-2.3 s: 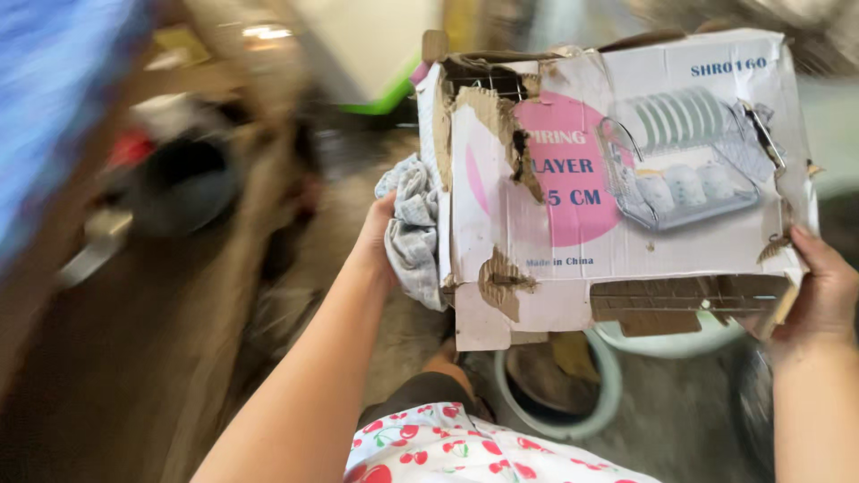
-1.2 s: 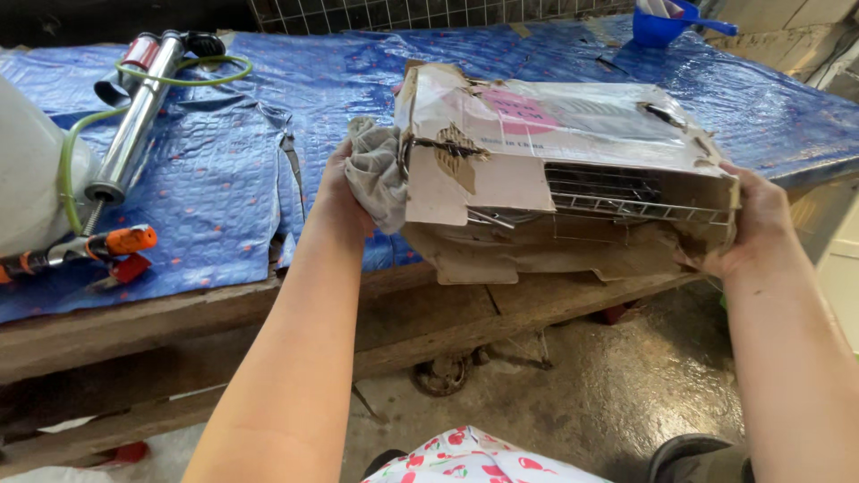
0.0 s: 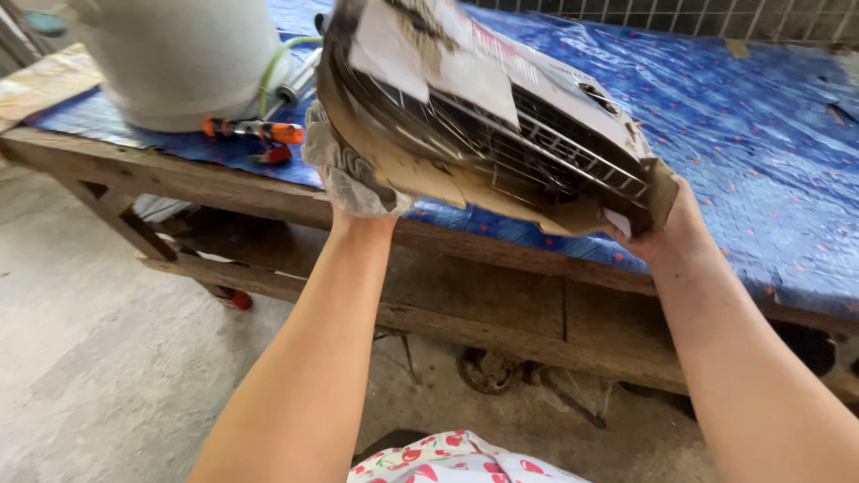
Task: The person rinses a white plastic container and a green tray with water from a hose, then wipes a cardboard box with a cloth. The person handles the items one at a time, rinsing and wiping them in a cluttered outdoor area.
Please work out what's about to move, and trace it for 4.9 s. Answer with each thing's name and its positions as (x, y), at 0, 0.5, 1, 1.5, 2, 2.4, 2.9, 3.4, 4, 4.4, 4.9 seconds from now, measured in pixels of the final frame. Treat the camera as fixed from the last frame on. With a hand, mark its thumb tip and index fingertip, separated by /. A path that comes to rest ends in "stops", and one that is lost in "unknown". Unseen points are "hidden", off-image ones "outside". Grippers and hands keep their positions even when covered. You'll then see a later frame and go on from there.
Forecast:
torn cardboard dish rack box: (490, 121) (523, 22) outside outside outside outside (665, 70) (653, 108) (623, 94) (598, 84) (617, 70)
grey cloth: (346, 168) (438, 49) (393, 35) outside outside outside (609, 30) (590, 57) (691, 49) (641, 82) (726, 82)
left hand: (350, 111)/(363, 89) (420, 3)/outside outside outside outside outside outside outside outside/(611, 11) (567, 43)/(522, 50) (564, 45)/(521, 47)
right hand: (650, 160)/(621, 157) (607, 104)/(579, 106) outside (605, 27)/outside (620, 6)/outside (649, 18)/outside (712, 103)/(692, 106) (750, 181)/(725, 206) (708, 3)/outside (600, 30)/(632, 25) (719, 54)/(735, 44)

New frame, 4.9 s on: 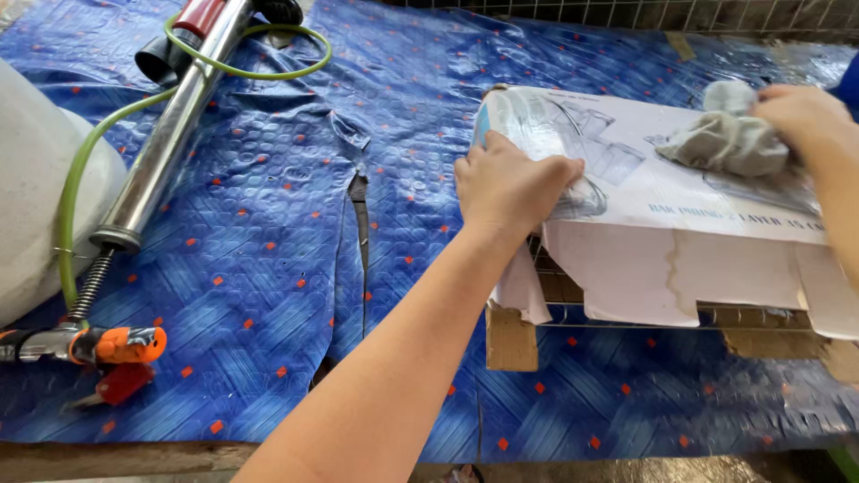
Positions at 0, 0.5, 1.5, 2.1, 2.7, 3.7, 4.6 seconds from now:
torn cardboard dish rack box: (664, 208) (641, 205) (646, 199) (675, 194) (668, 200) (658, 198) (399, 72)
grey cloth: (725, 137) (686, 154) (698, 157) (613, 257) (786, 168) hidden hidden
left hand: (577, 166)/(496, 146) (576, 174)/(481, 118) (566, 208)/(450, 168) (573, 240)/(407, 159) (571, 211)/(533, 163) (567, 179)/(516, 191) (242, 18)/(255, 26)
right hand: (719, 105)/(729, 87) (687, 142)/(688, 124) (637, 90)/(647, 75) (517, 208)/(504, 193) (805, 145)/(813, 133) outside/(836, 226) (505, 59)/(487, 72)

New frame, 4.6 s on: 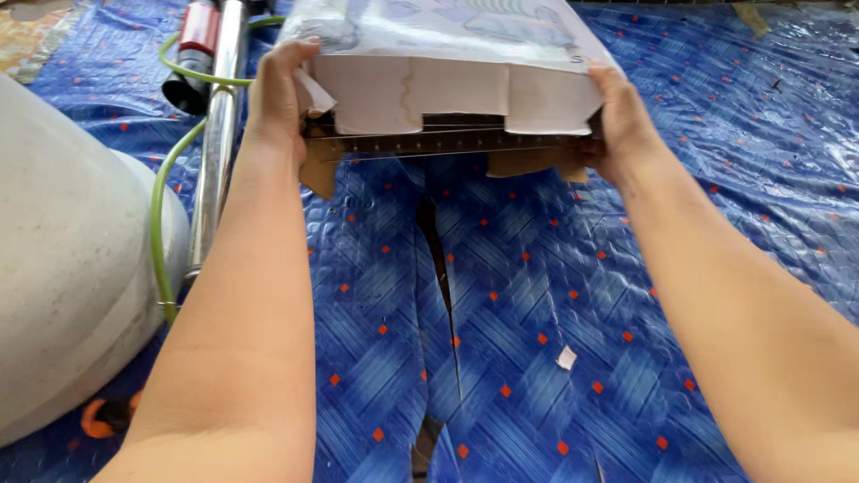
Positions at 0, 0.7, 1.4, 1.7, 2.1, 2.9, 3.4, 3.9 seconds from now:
torn cardboard dish rack box: (443, 74) (380, 94) stops
grey cloth: hidden hidden (755, 229) outside (793, 429) outside outside (738, 182)
left hand: (310, 45)/(315, 49) (568, 159)/(570, 135) (546, 247)/(547, 238) (601, 364)/(584, 347) (658, 301)/(648, 294) outside outside (842, 134)/(833, 123)

